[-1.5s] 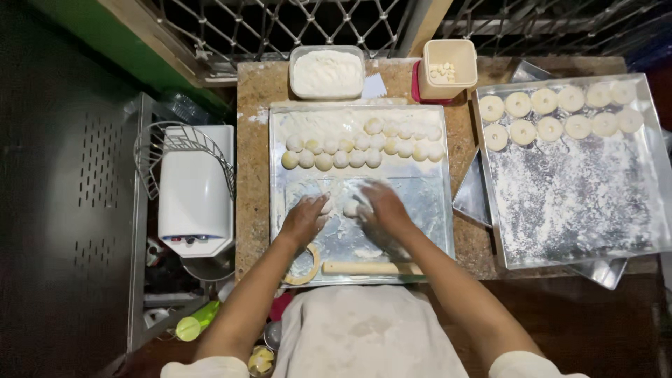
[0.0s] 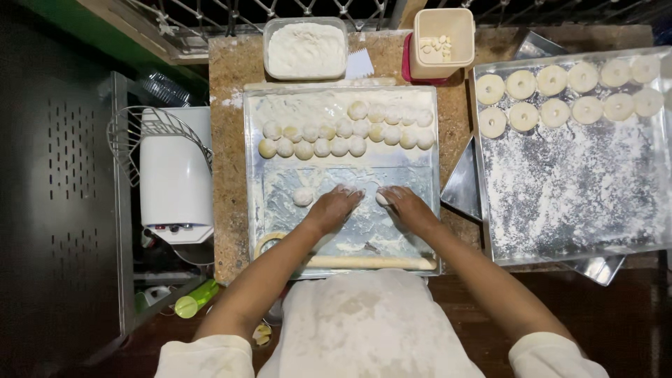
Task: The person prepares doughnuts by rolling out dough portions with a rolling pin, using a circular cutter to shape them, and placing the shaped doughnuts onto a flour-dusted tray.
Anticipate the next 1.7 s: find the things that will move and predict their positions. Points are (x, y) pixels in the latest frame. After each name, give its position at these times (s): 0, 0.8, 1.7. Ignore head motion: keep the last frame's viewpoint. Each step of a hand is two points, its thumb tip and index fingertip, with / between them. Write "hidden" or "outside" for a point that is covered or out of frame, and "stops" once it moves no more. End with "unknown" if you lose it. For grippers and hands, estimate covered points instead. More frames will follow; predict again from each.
floured dough ball: (302, 196) (302, 196) (318, 199)
left hand: (349, 206)/(360, 194) (352, 206)/(361, 191) (316, 206)/(326, 189)

